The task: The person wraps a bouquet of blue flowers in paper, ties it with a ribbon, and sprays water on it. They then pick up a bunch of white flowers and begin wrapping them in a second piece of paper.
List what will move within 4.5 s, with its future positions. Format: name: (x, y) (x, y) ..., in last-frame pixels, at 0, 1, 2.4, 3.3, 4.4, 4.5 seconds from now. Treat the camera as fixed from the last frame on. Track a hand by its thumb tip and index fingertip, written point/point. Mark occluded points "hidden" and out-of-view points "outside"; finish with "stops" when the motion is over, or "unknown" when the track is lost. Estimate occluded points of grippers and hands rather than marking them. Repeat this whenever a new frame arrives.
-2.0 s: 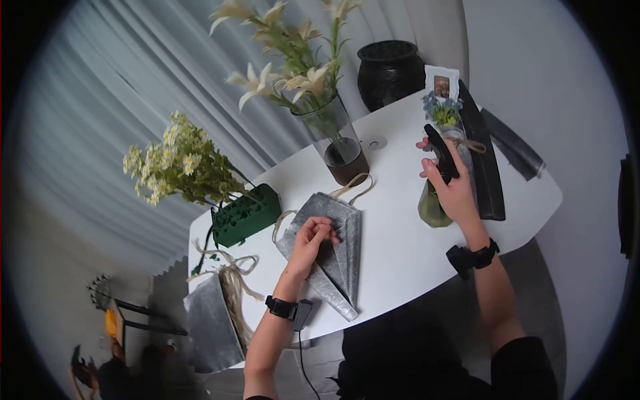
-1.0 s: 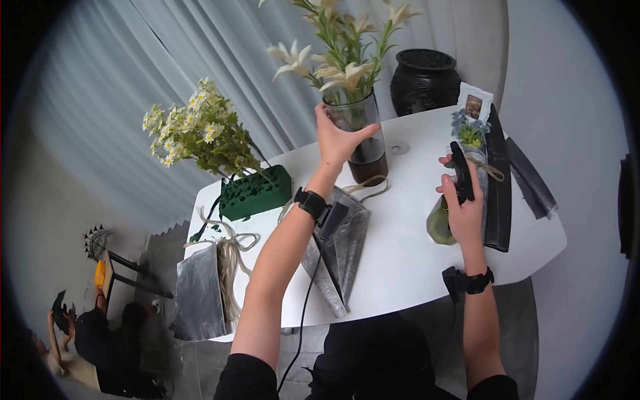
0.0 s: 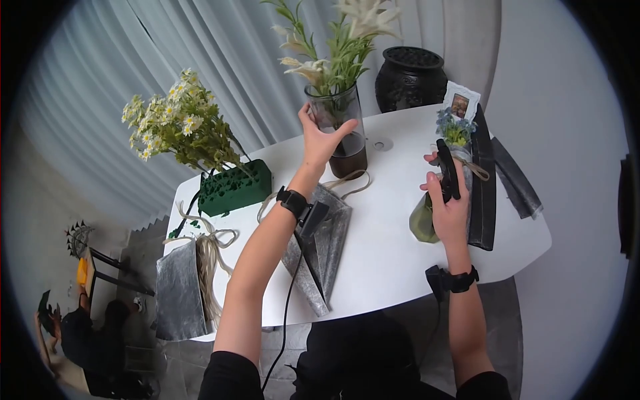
green spray bottle with black trigger: (433, 202) (434, 202) (421, 194) (353, 152) (449, 209) (479, 205)
left hand: (357, 124)/(316, 103) (344, 141)/(319, 120) (312, 221)/(311, 216) stops
right hand: (431, 174)/(436, 156) (432, 174)/(436, 158) (414, 159)/(418, 138) (340, 92)/(352, 44) (459, 166)/(465, 125) (494, 167)/(504, 133)

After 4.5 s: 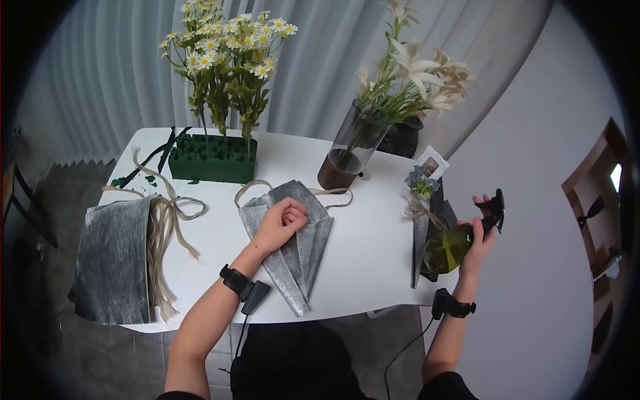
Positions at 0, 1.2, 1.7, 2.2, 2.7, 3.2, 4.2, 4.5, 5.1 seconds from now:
green spray bottle with black trigger: (459, 240) (458, 256) stops
right hand: (477, 218)/(486, 200) (474, 239)/(485, 233) (468, 243)/(479, 237) (471, 252)/(490, 245) (387, 230)/(387, 219) (332, 214)/(323, 218) (338, 220)/(328, 240) (339, 232)/(333, 252) (334, 252)/(333, 252)

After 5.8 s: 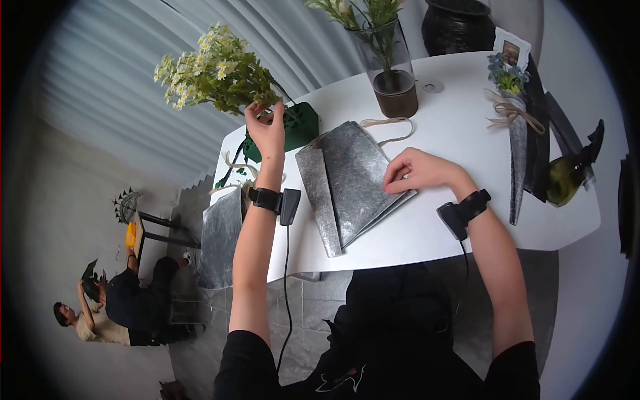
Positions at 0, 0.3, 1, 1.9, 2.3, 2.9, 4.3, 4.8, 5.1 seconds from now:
white daisy stem: hidden (248, 82) (261, 88) (355, 148) (358, 154) (362, 154) stops
left hand: (279, 103)/(264, 102) (280, 99)/(274, 99) (281, 102)/(285, 98) (360, 167)/(364, 167) (361, 171)/(355, 165) (363, 176)/(350, 154) (292, 112)/(278, 100) (299, 106)/(282, 92) (290, 102)/(272, 85)

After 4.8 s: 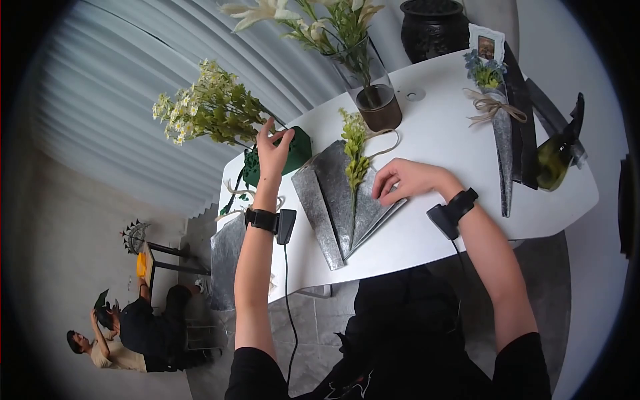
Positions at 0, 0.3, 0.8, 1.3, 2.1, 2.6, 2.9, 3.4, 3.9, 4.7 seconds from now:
white daisy stem: hidden (244, 111) (276, 121) (324, 158) (342, 177) stops
left hand: (289, 131)/(272, 119) (280, 128)/(261, 115) (292, 151)/(291, 148) (325, 178)/(324, 171) (350, 192)/(335, 172) stops
right hand: (386, 206)/(379, 200) (385, 206)/(379, 200) (384, 205)/(378, 199) (381, 204)/(377, 198) (376, 200)/(371, 196) (429, 286)/(421, 278) (449, 328)/(448, 319) (455, 337)/(456, 323) (450, 335)/(452, 330) (396, 185)/(401, 194)

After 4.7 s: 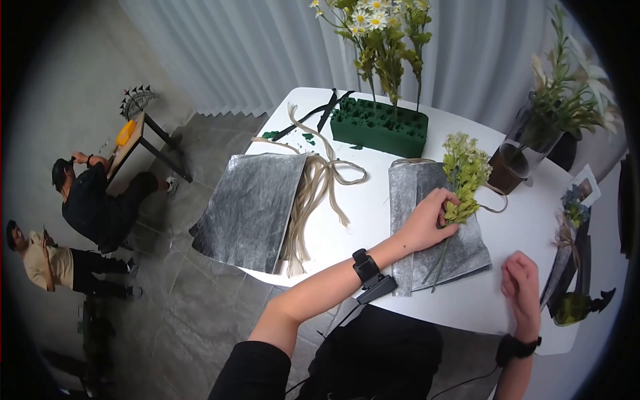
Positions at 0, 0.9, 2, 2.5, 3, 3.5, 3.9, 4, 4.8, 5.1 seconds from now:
white daisy stem: hidden (376, 56) (383, 36) (470, 163) (463, 200) (458, 206) (458, 204) (459, 205) (455, 200) (458, 199)
left hand: (456, 227)/(456, 204) (433, 146)/(428, 125) (408, 70)/(408, 67) (467, 201)/(471, 196) (460, 216)/(454, 203) (455, 227)/(454, 210) stops
right hand: (510, 262)/(506, 271) (495, 240)/(490, 245) (494, 240)/(487, 246) (492, 239)/(484, 246) (490, 243)/(484, 245) (487, 248)/(482, 244) (488, 247)/(483, 244) (489, 250)/(484, 247) (434, 378)/(435, 376) (435, 376)/(436, 370)

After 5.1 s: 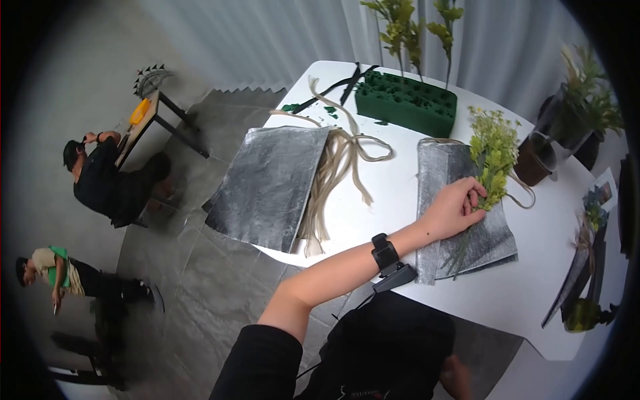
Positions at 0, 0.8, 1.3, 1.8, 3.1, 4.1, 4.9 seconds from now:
white daisy stem: hidden hidden (401, 30) (403, 29) (493, 169) (483, 182) (481, 185)
left hand: (482, 215)/(481, 197) (479, 207)/(482, 195) (481, 196)/(484, 184) (413, 60)/(399, 53) (488, 185)/(490, 176) (482, 204)/(475, 171) (476, 204)/(473, 182)
right hand: (445, 369)/(446, 363) (505, 226)/(504, 228) (523, 211)/(510, 209) (512, 225)/(503, 231) (506, 230)/(499, 231) stops

